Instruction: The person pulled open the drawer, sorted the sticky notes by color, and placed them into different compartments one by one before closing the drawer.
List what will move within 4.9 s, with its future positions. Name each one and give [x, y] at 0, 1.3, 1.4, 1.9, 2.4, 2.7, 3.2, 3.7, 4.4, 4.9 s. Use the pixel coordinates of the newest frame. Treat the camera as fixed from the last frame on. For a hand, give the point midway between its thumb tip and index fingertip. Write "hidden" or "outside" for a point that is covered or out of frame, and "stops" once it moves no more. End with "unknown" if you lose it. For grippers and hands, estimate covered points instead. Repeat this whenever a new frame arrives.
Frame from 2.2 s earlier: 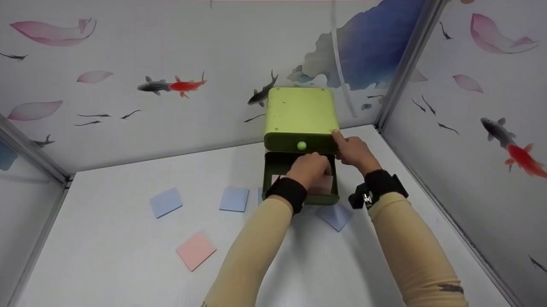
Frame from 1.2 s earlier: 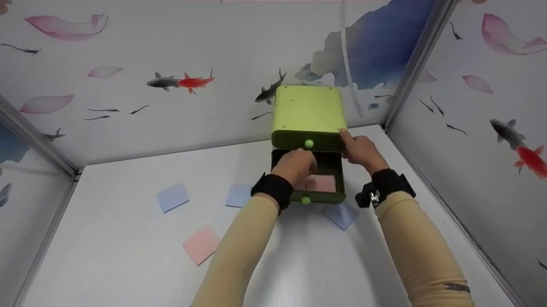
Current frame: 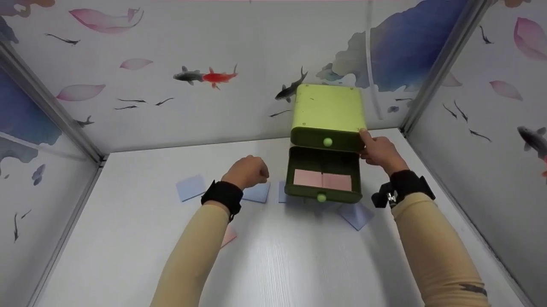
pink sticky note pad: [228, 236] [220, 239] [220, 239] [221, 239] [221, 238] [219, 238] [220, 239] [223, 234] [221, 227] [230, 215]
left hand: [271, 180] [225, 227] [224, 228] [224, 229] [226, 227] [228, 227] [227, 230] [227, 228] [233, 214] [241, 201]

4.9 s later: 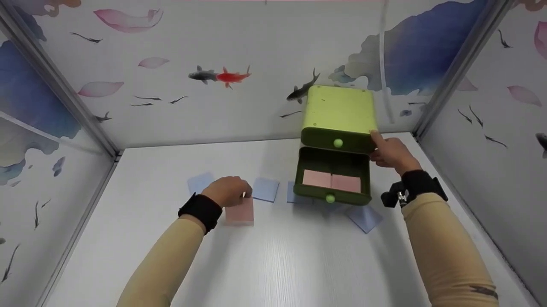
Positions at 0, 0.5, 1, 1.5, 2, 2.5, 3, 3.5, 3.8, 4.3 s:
pink sticky note pad: [239, 211] [262, 186] [288, 166] [313, 159] [324, 172] [325, 173] [324, 176] stops
left hand: [250, 199] [271, 175] [295, 156] [319, 153] [331, 167] [327, 169] [323, 172] [325, 172] [323, 175] [326, 184]

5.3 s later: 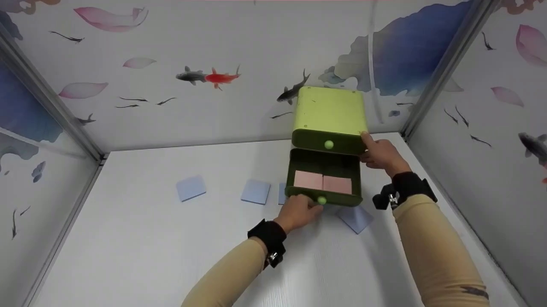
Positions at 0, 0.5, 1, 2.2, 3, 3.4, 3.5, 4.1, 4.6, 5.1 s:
green drawer with round knob: [324, 178] [324, 178] [324, 175] [325, 164] stops
left hand: [322, 211] [326, 207] [326, 202] [329, 173] [326, 168] [315, 169] [311, 168] [295, 150] [296, 146] [297, 144]
right hand: [366, 142] [366, 142] [365, 143] [365, 143] [366, 143] [366, 142] [367, 141] [364, 174] [328, 180] [321, 178]

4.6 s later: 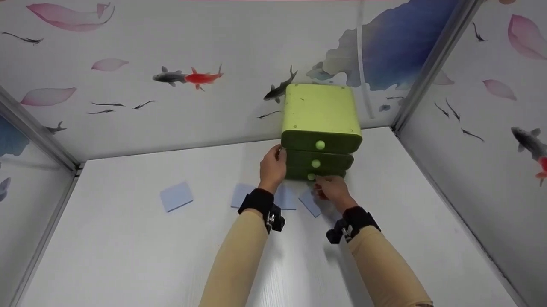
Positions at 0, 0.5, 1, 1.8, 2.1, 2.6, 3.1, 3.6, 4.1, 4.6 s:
green drawer with round knob: [313, 175] [312, 174] [312, 175] [312, 176] [312, 176] [313, 179] [313, 184] [313, 189] [313, 193] [313, 194]
right hand: [320, 182] [313, 180] [314, 181] [312, 181] [313, 184] [313, 190] [313, 201] [314, 210] [312, 218] [313, 220]

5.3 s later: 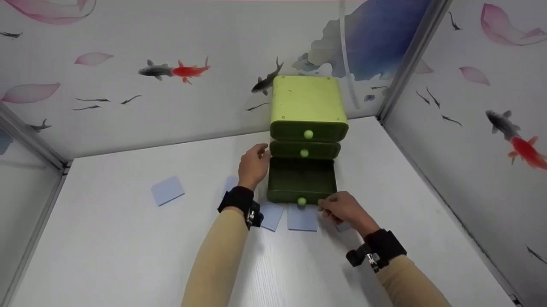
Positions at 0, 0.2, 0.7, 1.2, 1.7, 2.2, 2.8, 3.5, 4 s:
blue sticky note pad: [344, 223] [344, 223] [344, 217] [342, 210] [341, 210] [343, 215] [350, 214] [357, 196] [330, 170]
right hand: [323, 208] [336, 205] [352, 207] [345, 212] [345, 213] [346, 213] [358, 206] [362, 183] [334, 161]

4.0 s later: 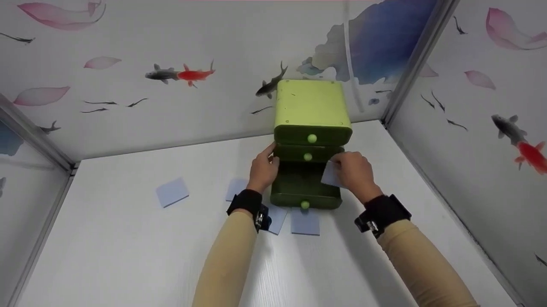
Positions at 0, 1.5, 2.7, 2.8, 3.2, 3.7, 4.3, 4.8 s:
blue sticky note pad: [333, 174] [313, 189] [318, 190] stops
left hand: [281, 150] [280, 150] [268, 168] [266, 177] [281, 207] [307, 226] [307, 230] [307, 232]
right hand: [338, 165] [323, 182] [343, 152] stops

